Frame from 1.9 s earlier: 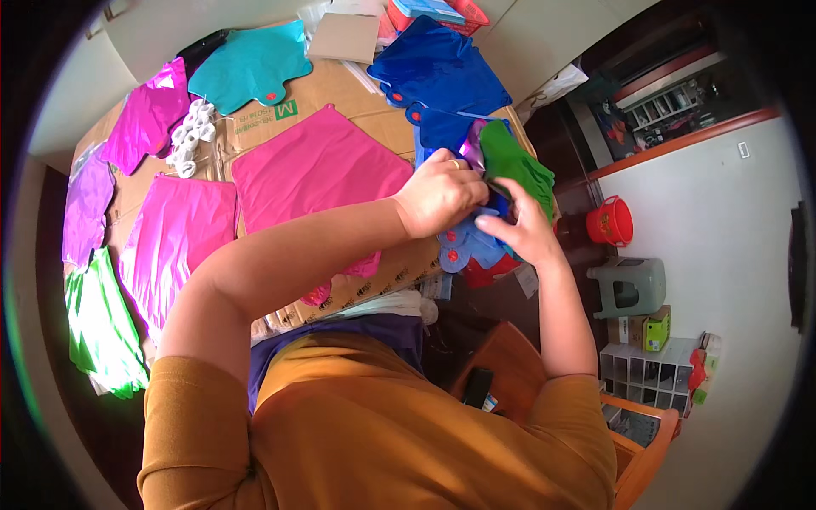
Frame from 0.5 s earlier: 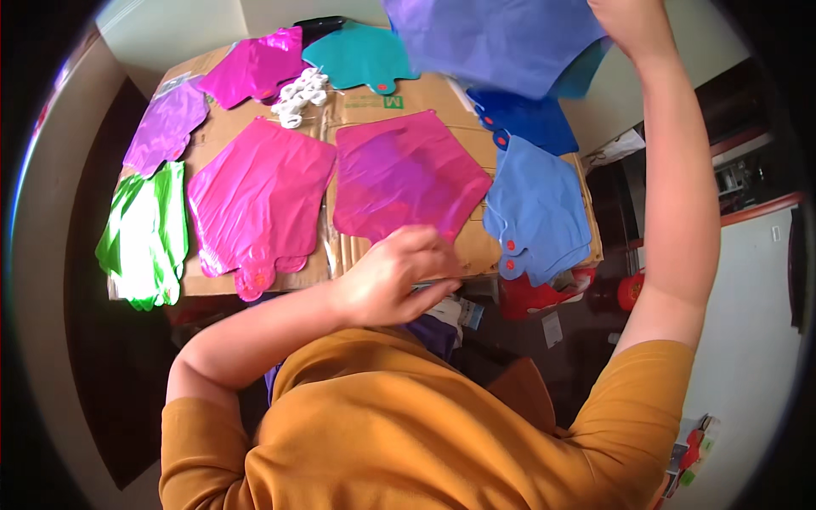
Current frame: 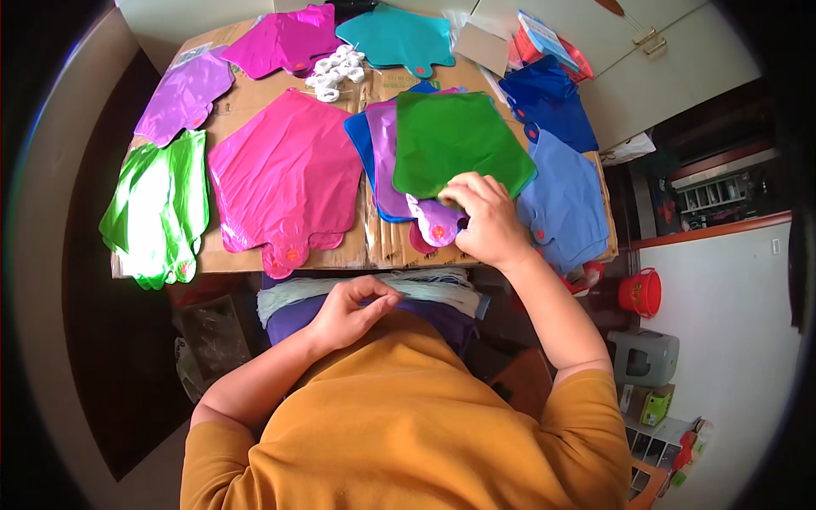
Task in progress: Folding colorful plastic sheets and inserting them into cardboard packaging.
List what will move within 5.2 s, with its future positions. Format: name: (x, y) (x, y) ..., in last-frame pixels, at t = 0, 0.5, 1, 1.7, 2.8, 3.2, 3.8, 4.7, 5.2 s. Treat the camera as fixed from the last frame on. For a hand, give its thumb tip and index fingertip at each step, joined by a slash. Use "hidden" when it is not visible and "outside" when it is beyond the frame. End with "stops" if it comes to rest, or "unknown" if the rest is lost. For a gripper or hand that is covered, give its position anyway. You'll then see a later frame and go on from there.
stack of colorful foil balloon sheets: (449, 150) (446, 169) (433, 213) (440, 212) (432, 222) (420, 215) (423, 215) (424, 212) (449, 219)
pink foil balloon sheet: (421, 237) (432, 217) hidden hidden hidden hidden hidden hidden hidden
left hand: (393, 299)/(395, 297) (401, 267)/(434, 275) (397, 271)/(445, 271) (436, 287)/(448, 287) (446, 320)/(459, 309) (448, 294)/(453, 293) (451, 299)/(463, 296) (449, 288)/(455, 296) (453, 287)/(450, 303)
right hand: (458, 213)/(450, 193) (453, 219)/(452, 202) (444, 315)/(432, 282) (497, 263)/(481, 274) (421, 122)/(446, 131) (406, 111)/(433, 120) (401, 108)/(415, 106) (426, 105)/(431, 111) (483, 159)/(475, 159)

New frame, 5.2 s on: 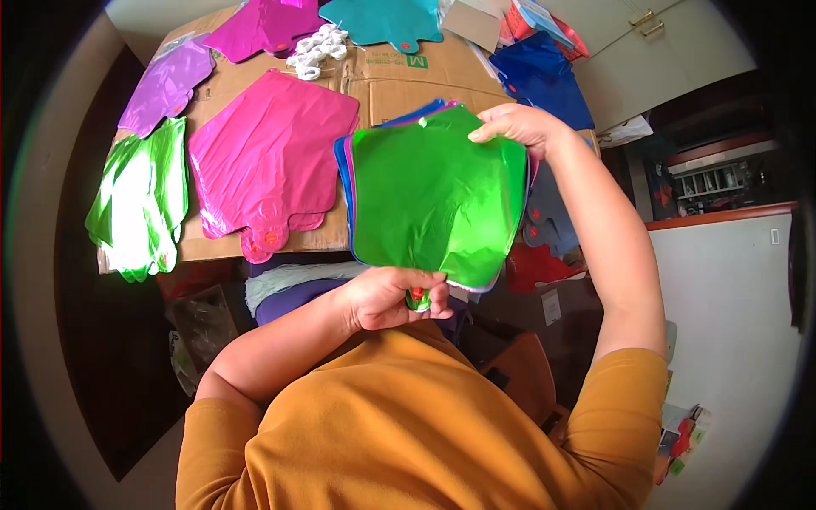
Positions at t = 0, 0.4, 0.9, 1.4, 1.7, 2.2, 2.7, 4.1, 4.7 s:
stack of colorful foil balloon sheets: (436, 198) (427, 189) (420, 189) (428, 188) (435, 189) (431, 187) (428, 190) (430, 188) (434, 181)
left hand: (442, 269)/(438, 287) (440, 269)/(443, 278) (453, 265)/(460, 270) (449, 260)/(452, 266) (448, 266)/(450, 270) (441, 262)/(447, 266) (416, 258)/(442, 255) (442, 257)/(446, 263) (448, 246)/(449, 256)
right hand: (471, 135)/(464, 135) (429, 116)/(441, 120) (428, 99)/(434, 100) (414, 96)/(428, 102) (425, 95)/(437, 104) (425, 106)/(426, 94) (446, 118)/(439, 110) (443, 107)/(427, 99) (441, 76)/(439, 63)

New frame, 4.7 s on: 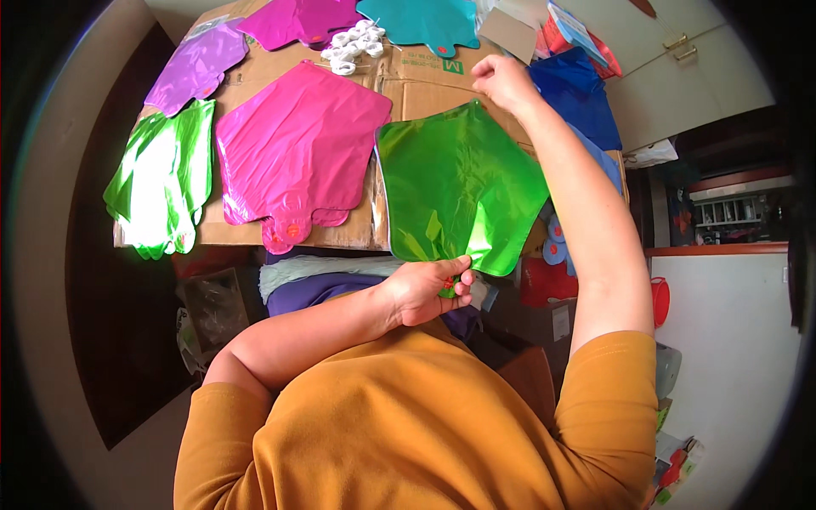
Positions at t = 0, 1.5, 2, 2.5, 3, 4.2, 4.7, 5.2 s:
stack of colorful foil balloon sheets: (459, 189) (482, 185) (482, 184) (482, 187) (479, 191) (459, 174) (458, 169) (460, 183)
left hand: (466, 255)/(467, 265) (466, 255)/(464, 261) (466, 254)/(464, 260) (412, 223)/(404, 226) (430, 234)/(462, 153) (439, 243)/(462, 127) (432, 238)/(463, 145) (436, 241)/(455, 143)
right hand: (473, 84)/(472, 70) (461, 209)/(462, 203) (462, 208)/(462, 203) (463, 212)/(461, 203) (505, 270)/(521, 265) (473, 185)/(475, 184) (447, 185)/(458, 178) (459, 162)/(474, 123)

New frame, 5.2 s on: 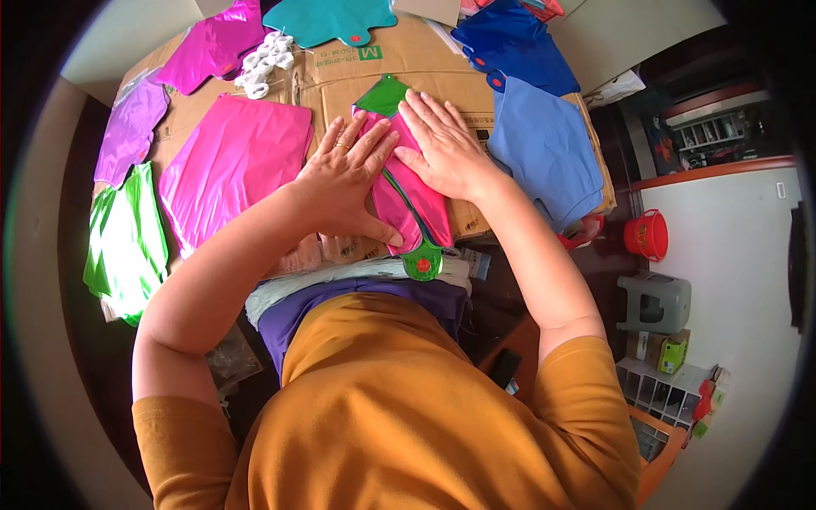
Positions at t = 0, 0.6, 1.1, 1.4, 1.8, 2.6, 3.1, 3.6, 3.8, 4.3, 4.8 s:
stack of colorful foil balloon sheets: (405, 172) (406, 171) (410, 158) (409, 165) (431, 213) (412, 221) (399, 253) (395, 256) (408, 213) (412, 196) (498, 70)
left hand: (394, 239)/(391, 132) (394, 242)/(396, 131) (393, 214)/(362, 94) (397, 183)/(408, 176) (392, 192)/(413, 179) (372, 240)/(394, 221) (367, 232)/(386, 238) (357, 218)/(378, 216) (363, 230)/(377, 214) (361, 194)/(380, 200) (407, 21)/(412, 4)
right hand: (400, 151)/(408, 104) (468, 159)/(470, 157) (419, 151)/(421, 155) (423, 180)/(417, 181) (454, 196)/(441, 204) (425, 244)/(411, 237) (435, 245)/(421, 249) (418, 250)/(409, 223) (413, 235)/(408, 228) (426, 225)/(413, 215) (502, 88)/(502, 94)

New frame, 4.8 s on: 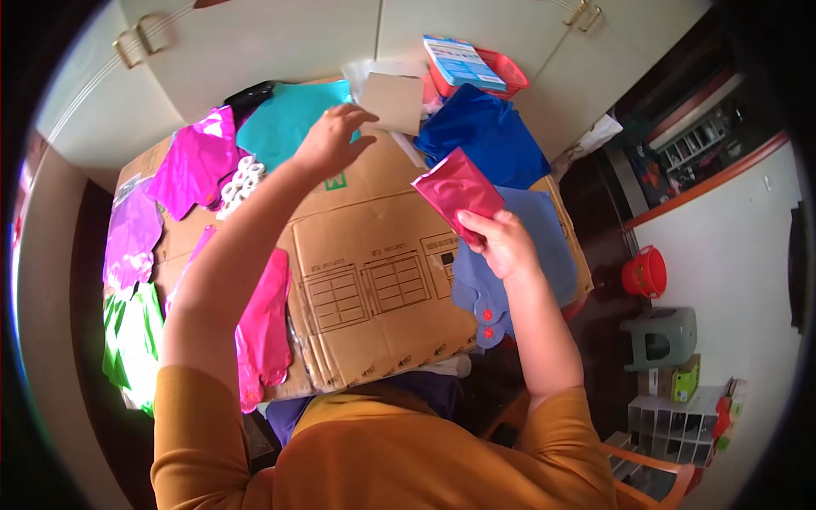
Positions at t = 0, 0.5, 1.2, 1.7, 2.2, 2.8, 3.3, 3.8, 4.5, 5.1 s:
stack of colorful foil balloon sheets: (459, 191) (488, 164) (359, 378) (365, 384) (364, 368) (349, 367) hidden hidden (360, 358) (353, 361)
cardboard packaging card with blue barcode flap: (390, 102) (401, 104) (358, 347) (359, 361) (361, 348) (361, 340) (364, 345) (361, 343) (359, 349) (355, 347)
left hand: (371, 139)/(374, 118) (366, 114)/(373, 106) (351, 414)/(346, 392) (368, 419)/(365, 392) (361, 388)/(362, 385) (356, 378)/(364, 374) (354, 379)/(367, 375) (349, 379)/(363, 380) (343, 374)/(362, 378) (353, 380)/(366, 381)
right hand: (463, 211)/(464, 215) (490, 186)/(492, 185) (372, 389)/(368, 380) (378, 397)/(372, 383) (397, 386)/(395, 364) (371, 398)/(325, 360) (366, 397)/(320, 365) (360, 417)/(309, 390) (373, 376)/(338, 338) (362, 373)/(342, 358)

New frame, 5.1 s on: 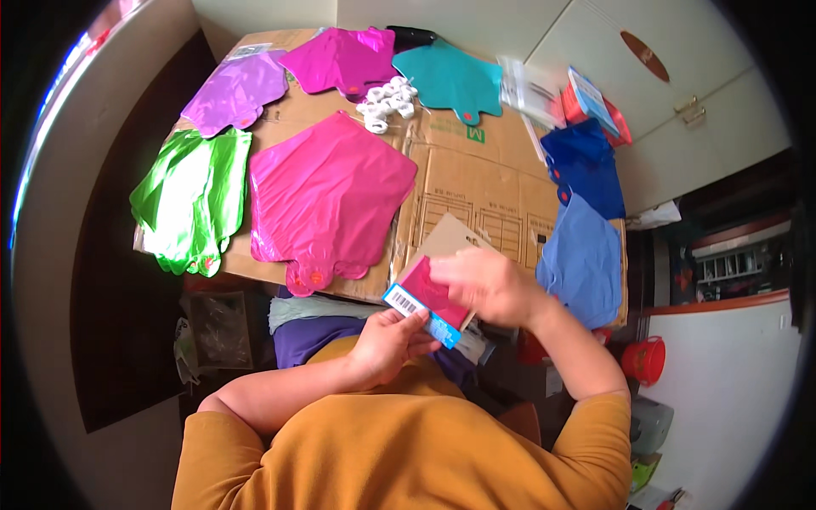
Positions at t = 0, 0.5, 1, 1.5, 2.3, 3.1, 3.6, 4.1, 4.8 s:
stack of colorful foil balloon sheets: (431, 291) (443, 295) (441, 311) (437, 302) (432, 298) (426, 261) (430, 259) (384, 309) (426, 318)
cardboard packaging card with blue barcode flap: (440, 278) (451, 280) (448, 295) (445, 285) (442, 286) (440, 243) (445, 240) (409, 278) (439, 297)
small white ribbon roll: (376, 125) (389, 136) (458, 291) hidden hidden hidden hidden hidden hidden
clear plastic bag: (529, 89) (529, 89) (529, 89) (529, 89) (529, 89) (528, 95) (535, 94) (456, 221) (486, 225)
left hand: (422, 310)/(432, 316) (428, 312)/(438, 315) (422, 322)/(430, 318) (421, 318)/(426, 318) (420, 316)/(421, 317) (409, 278)/(415, 286) (413, 276)/(420, 286) (371, 323)/(375, 332) (404, 329)/(413, 332)
right hand: (452, 298)/(438, 277) (404, 142)/(396, 134) (468, 292)/(456, 283) (441, 313)/(436, 311) (433, 306)/(444, 281) (531, 102)/(538, 106) (554, 86)/(557, 88) (451, 205)/(462, 208) (425, 334)/(419, 331)

